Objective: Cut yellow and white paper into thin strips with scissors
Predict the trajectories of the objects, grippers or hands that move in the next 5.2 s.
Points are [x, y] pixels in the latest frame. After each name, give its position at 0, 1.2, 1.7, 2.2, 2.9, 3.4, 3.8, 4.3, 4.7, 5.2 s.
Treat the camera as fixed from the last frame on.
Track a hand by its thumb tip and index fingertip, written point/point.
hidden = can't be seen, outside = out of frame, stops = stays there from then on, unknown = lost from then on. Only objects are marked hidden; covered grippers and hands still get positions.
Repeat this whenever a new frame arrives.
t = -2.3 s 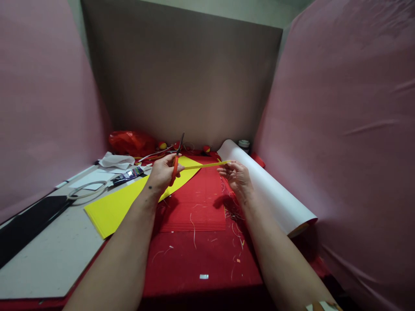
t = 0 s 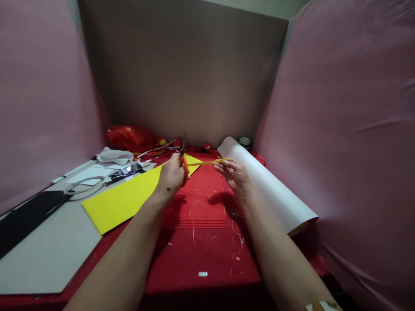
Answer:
red-handled scissors: hidden [150, 156] [155, 153] [150, 151] [131, 154] [138, 156] [146, 155] [155, 157] [137, 157] [142, 155]
thin yellow and white paper strip: [202, 163] [176, 166] [179, 170] [177, 154] [156, 159] [155, 158] [163, 159] [179, 162] [183, 161] [203, 163]
right hand: [223, 163]/[227, 161] [212, 175]/[209, 177] [194, 190]/[192, 192] [191, 190]/[189, 192] [209, 173]/[209, 171] [210, 171]/[213, 168] [204, 174]/[204, 170] [210, 170]/[209, 169] [220, 169]/[220, 166] [222, 167]/[222, 162]

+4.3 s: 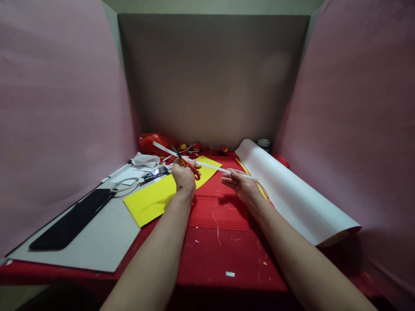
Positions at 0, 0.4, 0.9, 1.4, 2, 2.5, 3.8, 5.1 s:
red-handled scissors: [182, 159] [166, 160] [171, 157] [167, 170] [167, 174] [188, 179] [189, 187] [197, 202]
thin yellow and white paper strip: [202, 164] [205, 163] [225, 164] [223, 169] [225, 169] [231, 172] [227, 177] [225, 176]
left hand: [196, 159]/[188, 159] [178, 158]/[170, 157] [185, 158]/[177, 157] [182, 168]/[170, 165] [183, 178]/[172, 172] [203, 186]/[192, 180] [205, 192]/[194, 188] [197, 209]/[192, 213]
right hand: [231, 172]/[230, 170] [241, 170]/[241, 167] [243, 168]/[243, 163] [242, 169]/[241, 167] [241, 169]/[240, 168] [221, 178]/[220, 175] [214, 187]/[216, 187] [211, 194]/[211, 192]

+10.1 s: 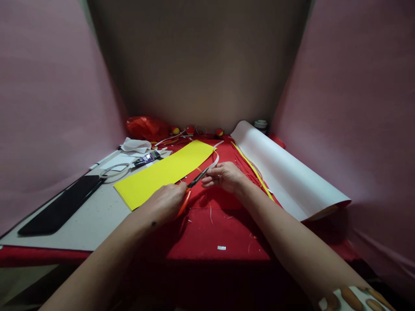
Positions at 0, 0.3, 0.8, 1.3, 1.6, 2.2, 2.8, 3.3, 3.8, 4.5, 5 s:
left hand: [184, 194]/[183, 196] [187, 196]/[187, 195] [185, 197]/[186, 196] [186, 195]/[187, 193] [186, 196]/[187, 195] [187, 197]/[188, 195] [189, 195]/[188, 196] [190, 186]/[189, 195] [188, 194]/[189, 194] stops
right hand: [207, 173]/[208, 172] [206, 175]/[206, 173] [208, 173]/[208, 171] [209, 171]/[209, 170] [208, 172]/[209, 170] [207, 173]/[210, 171] [210, 171]/[212, 168] [210, 169]/[211, 169] [210, 169]/[211, 168] [212, 166]/[214, 165] [211, 166]/[214, 165]

